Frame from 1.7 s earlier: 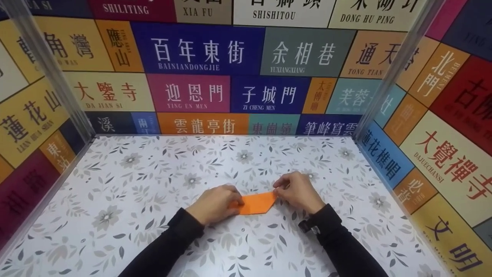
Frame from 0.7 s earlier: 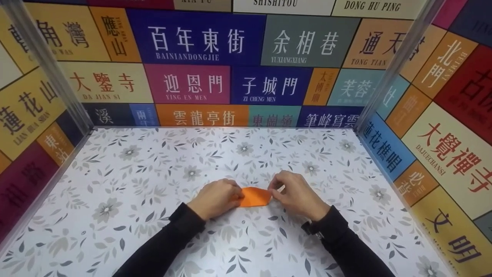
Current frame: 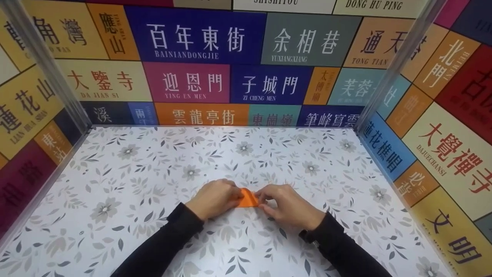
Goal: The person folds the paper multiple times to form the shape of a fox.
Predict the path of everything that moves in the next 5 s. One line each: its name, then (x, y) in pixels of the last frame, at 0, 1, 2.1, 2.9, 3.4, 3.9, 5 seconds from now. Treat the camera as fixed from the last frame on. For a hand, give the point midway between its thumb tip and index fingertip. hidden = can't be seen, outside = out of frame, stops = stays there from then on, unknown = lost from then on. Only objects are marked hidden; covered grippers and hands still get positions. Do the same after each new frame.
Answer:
right hand: (264, 202) (256, 214) (251, 211) (254, 203) (255, 211) (255, 210) (263, 198)

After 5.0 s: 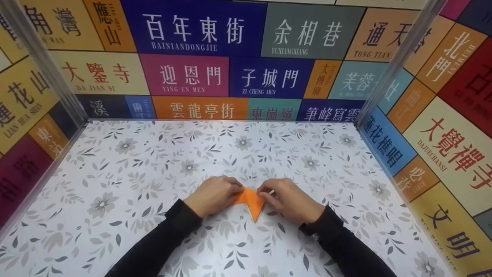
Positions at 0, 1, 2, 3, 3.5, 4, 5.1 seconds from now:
right hand: (262, 193) (259, 189) (257, 185) (257, 183) (258, 185) (269, 192) (260, 188)

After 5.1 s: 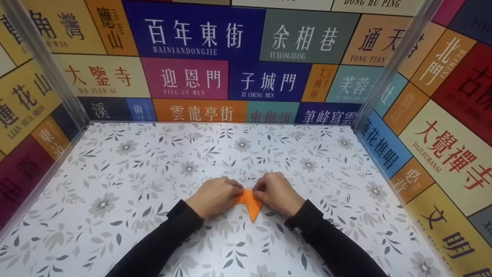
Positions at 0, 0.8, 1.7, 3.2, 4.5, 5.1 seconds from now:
orange origami paper: (248, 200) (245, 198) (236, 195) (239, 195) (244, 197) (243, 200)
left hand: (248, 190) (244, 189) (218, 185) (233, 187) (243, 198) (246, 204)

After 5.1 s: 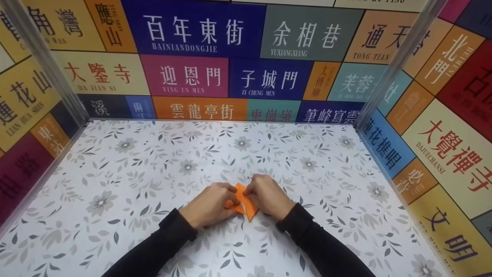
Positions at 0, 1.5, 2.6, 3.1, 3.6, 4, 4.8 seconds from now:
left hand: (245, 204) (242, 202) (244, 203) (244, 204) (242, 197) (239, 182) (239, 180)

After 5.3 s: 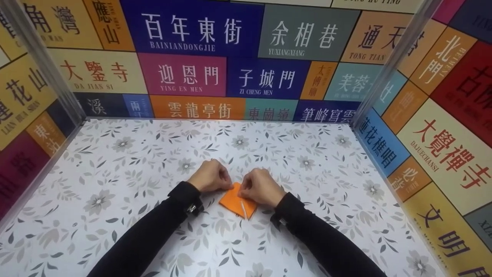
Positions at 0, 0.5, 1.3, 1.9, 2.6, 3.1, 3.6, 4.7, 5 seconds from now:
left hand: (236, 181) (233, 185) (226, 196) (224, 198) (228, 194) (238, 195) (251, 213) (245, 215) (245, 216)
right hand: (245, 190) (245, 190) (245, 190) (245, 190) (245, 189) (245, 189) (245, 189) (249, 180) (246, 180)

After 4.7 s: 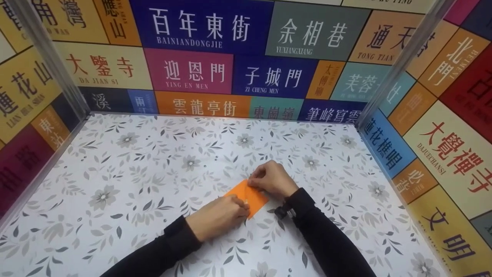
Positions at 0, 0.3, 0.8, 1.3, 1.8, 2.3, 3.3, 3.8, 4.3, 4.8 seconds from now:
orange origami paper: (248, 196) (248, 197) (248, 196) (248, 187) (245, 166) (243, 157) (243, 183) (243, 187) stops
left hand: (250, 214) (250, 214) (250, 214) (253, 207) (243, 191) (234, 179) (223, 170) (225, 173) (239, 184) (246, 194)
right hand: (254, 179) (251, 179) (249, 178) (253, 167) (256, 149) (258, 148) (255, 191) (250, 201) (253, 196) (258, 189)

